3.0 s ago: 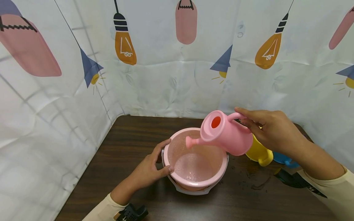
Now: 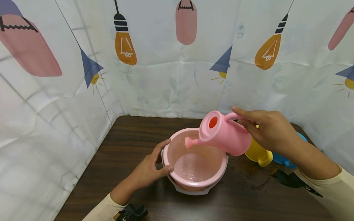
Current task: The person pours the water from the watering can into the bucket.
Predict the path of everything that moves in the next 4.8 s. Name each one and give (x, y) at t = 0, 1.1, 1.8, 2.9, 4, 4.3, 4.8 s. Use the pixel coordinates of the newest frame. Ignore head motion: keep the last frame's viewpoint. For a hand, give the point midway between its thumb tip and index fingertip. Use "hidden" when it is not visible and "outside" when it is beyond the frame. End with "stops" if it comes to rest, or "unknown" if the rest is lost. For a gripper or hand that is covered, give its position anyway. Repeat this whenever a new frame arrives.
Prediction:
pink watering can: (225, 134) (223, 134) (220, 134) (215, 137) (211, 141) stops
right hand: (233, 119) (227, 117) (221, 118) (211, 119) (201, 123) stops

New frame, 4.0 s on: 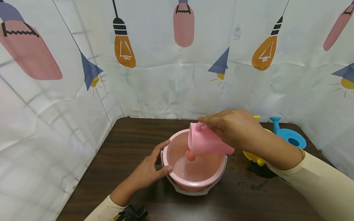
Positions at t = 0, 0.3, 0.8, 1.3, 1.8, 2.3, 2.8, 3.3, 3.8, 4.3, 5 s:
pink watering can: (209, 141) (208, 140) (207, 141) (211, 139) (217, 137) (228, 135) (234, 137) (238, 140) (234, 136) (231, 138) (234, 141)
right hand: (198, 124) (197, 124) (196, 125) (202, 123) (218, 121) (240, 123) (253, 133) (257, 146) (244, 148) (238, 151) (239, 154)

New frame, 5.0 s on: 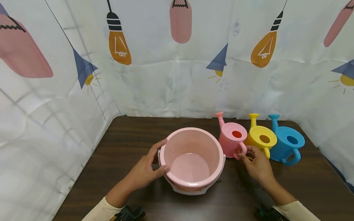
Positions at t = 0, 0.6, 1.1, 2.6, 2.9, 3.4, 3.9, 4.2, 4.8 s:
yellow watering can: (260, 140) (260, 140) (260, 140) (260, 140) (260, 142) (261, 142) (261, 141) (263, 138) (267, 132)
right hand: (238, 153) (238, 156) (240, 156) (264, 157) (264, 158) (264, 158) (266, 156) (268, 154) (277, 148)

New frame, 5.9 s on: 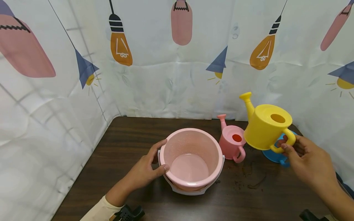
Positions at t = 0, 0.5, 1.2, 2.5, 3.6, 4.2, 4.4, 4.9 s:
yellow watering can: (267, 126) (257, 129) (248, 135) (233, 138) (228, 138) stops
right hand: (282, 142) (275, 145) (270, 143) (254, 132) (239, 129) (237, 128) stops

